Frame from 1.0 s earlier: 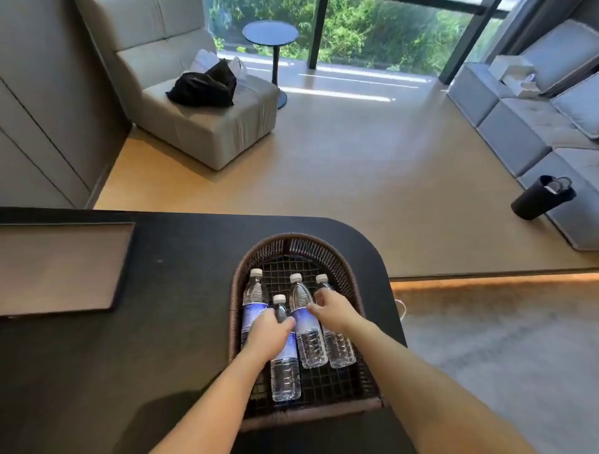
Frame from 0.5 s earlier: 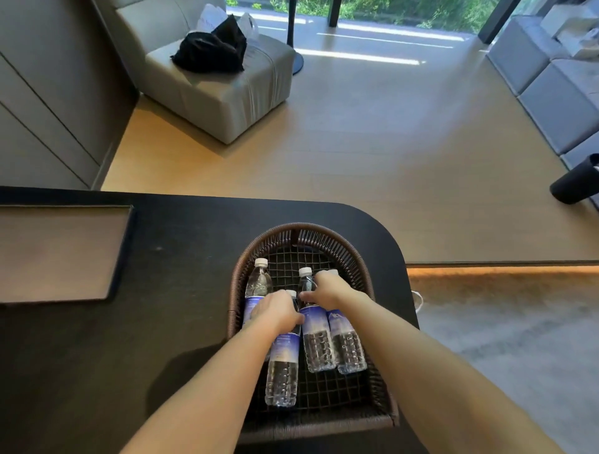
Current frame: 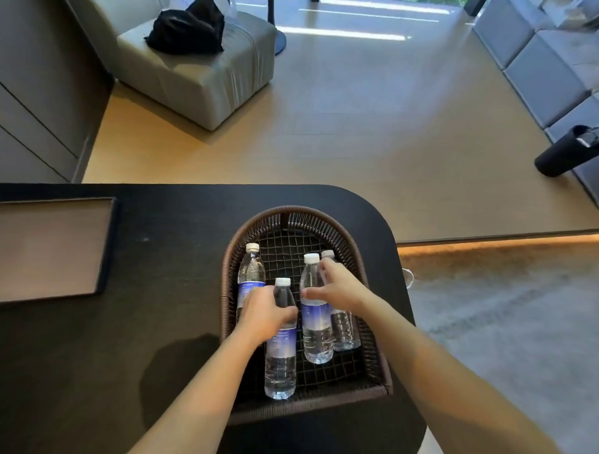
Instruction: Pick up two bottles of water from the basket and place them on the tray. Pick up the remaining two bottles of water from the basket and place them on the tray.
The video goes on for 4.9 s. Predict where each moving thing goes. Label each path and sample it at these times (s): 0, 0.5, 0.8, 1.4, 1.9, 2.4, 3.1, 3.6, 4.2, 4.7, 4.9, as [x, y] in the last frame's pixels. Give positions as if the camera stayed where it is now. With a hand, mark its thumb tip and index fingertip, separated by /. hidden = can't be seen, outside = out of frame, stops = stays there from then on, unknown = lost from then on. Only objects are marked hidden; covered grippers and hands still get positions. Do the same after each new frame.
clear water bottle with blue label: [282, 341] [288, 334] [274, 321] [107, 317] [22, 261] [29, 221] [25, 204] [3, 196] stops
clear water bottle with blue label: [315, 311] [323, 342] [317, 386] outside outside outside outside outside stops
left hand: [297, 314]/[287, 309] [289, 345]/[281, 326] [263, 387]/[247, 346] outside outside outside outside outside [182, 399]/[178, 363] [280, 317]/[254, 283] [283, 297]/[249, 262]
right hand: [302, 294]/[315, 280] [310, 346]/[329, 313] [301, 390]/[332, 341] outside/[52, 401] outside outside outside [6, 287]/[50, 253] [240, 386]/[271, 351] [311, 318]/[327, 311] [312, 305]/[338, 286]

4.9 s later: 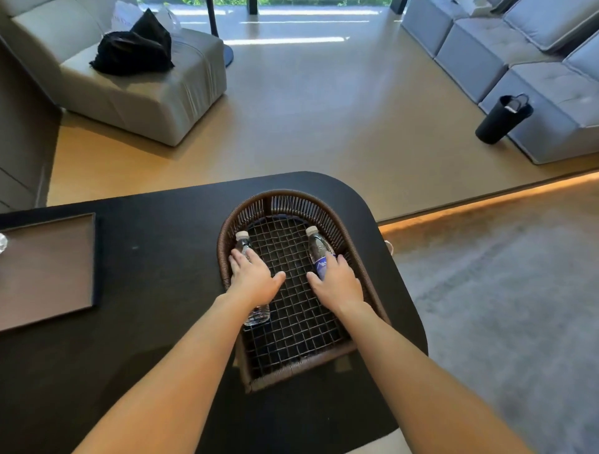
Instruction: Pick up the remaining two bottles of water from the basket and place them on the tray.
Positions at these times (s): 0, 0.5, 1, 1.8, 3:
clear water bottle with blue label: [250, 278] [264, 278] [269, 279] [277, 308] outside
clear water bottle with blue label: [324, 266] [310, 279] [307, 282] [323, 301] outside
left hand: [280, 271]/[241, 247] [272, 248]/[243, 245] [278, 251]/[257, 252] [293, 311]/[277, 278] outside
right hand: [308, 272]/[328, 253] [299, 256]/[319, 253] [290, 265]/[307, 261] [308, 307]/[326, 274] outside

